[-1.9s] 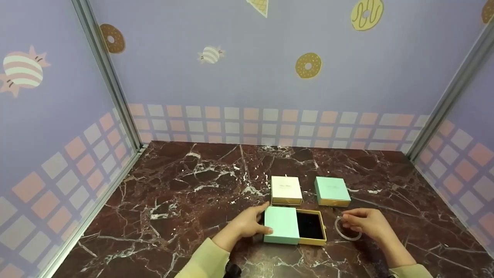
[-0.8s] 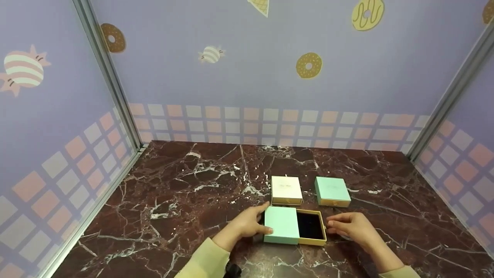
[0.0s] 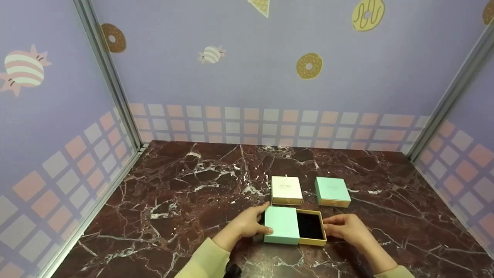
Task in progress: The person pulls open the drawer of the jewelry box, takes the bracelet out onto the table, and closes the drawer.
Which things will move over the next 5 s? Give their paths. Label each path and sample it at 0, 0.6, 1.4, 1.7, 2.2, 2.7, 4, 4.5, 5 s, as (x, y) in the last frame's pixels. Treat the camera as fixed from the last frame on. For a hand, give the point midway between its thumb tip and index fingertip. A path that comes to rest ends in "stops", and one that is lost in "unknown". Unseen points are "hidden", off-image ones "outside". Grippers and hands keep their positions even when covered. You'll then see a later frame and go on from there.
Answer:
right hand: (319, 222) (317, 222) (314, 221) (312, 221) (309, 221) (306, 221) (297, 220) stops

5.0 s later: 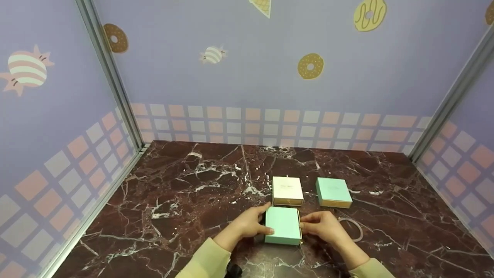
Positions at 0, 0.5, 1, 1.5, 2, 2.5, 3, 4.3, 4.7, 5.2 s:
right hand: (296, 220) (294, 220) (295, 220) (295, 221) (295, 222) (297, 216) (295, 219) (296, 229) stops

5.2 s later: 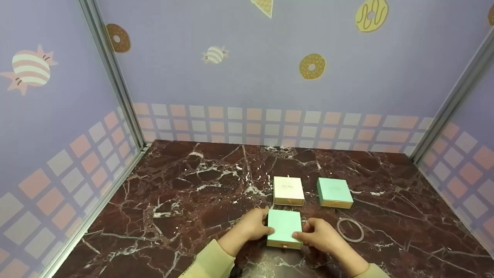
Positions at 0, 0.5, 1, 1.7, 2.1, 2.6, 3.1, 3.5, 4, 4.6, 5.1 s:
mint green jewelry box: (284, 228) (285, 228) (283, 227) (261, 220) (250, 214) (243, 203) (241, 192) stops
left hand: (269, 215) (270, 217) (268, 216) (246, 209) (237, 204) (229, 194) (227, 184) (227, 180) (226, 180) (244, 166) (261, 168)
right hand: (295, 232) (295, 221) (292, 220) (272, 213) (260, 206) (253, 195) (251, 184) (251, 182) (252, 181) (264, 173) (280, 171)

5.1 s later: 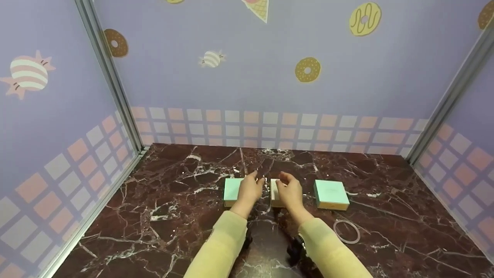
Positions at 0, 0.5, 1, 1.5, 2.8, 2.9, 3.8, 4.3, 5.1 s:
cream jewelry box: (278, 193) (283, 193) (284, 193) (284, 194) (279, 213) (279, 215) (281, 226) stops
left hand: (258, 171) (268, 179) (272, 183) (271, 185) (268, 206) (268, 209) (268, 218) (268, 218) (265, 216)
right hand: (277, 173) (292, 177) (294, 182) (292, 185) (287, 203) (287, 205) (288, 217) stops

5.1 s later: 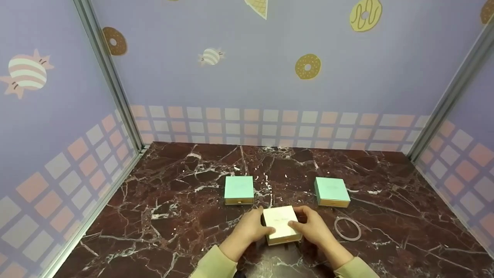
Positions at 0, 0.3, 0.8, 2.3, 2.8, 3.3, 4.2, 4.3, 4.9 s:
left hand: (265, 214) (267, 214) (269, 216) (271, 223) (271, 219) (267, 210) stops

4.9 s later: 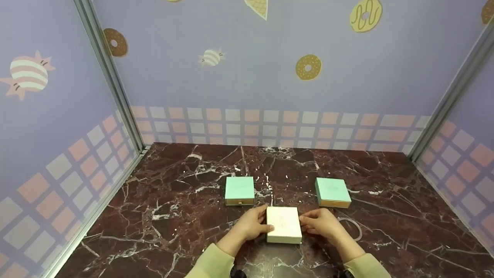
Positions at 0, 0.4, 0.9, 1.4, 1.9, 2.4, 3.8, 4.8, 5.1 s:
right hand: (296, 217) (296, 221) (296, 222) (296, 222) (299, 222) (300, 222) (307, 223) (314, 224) (316, 224)

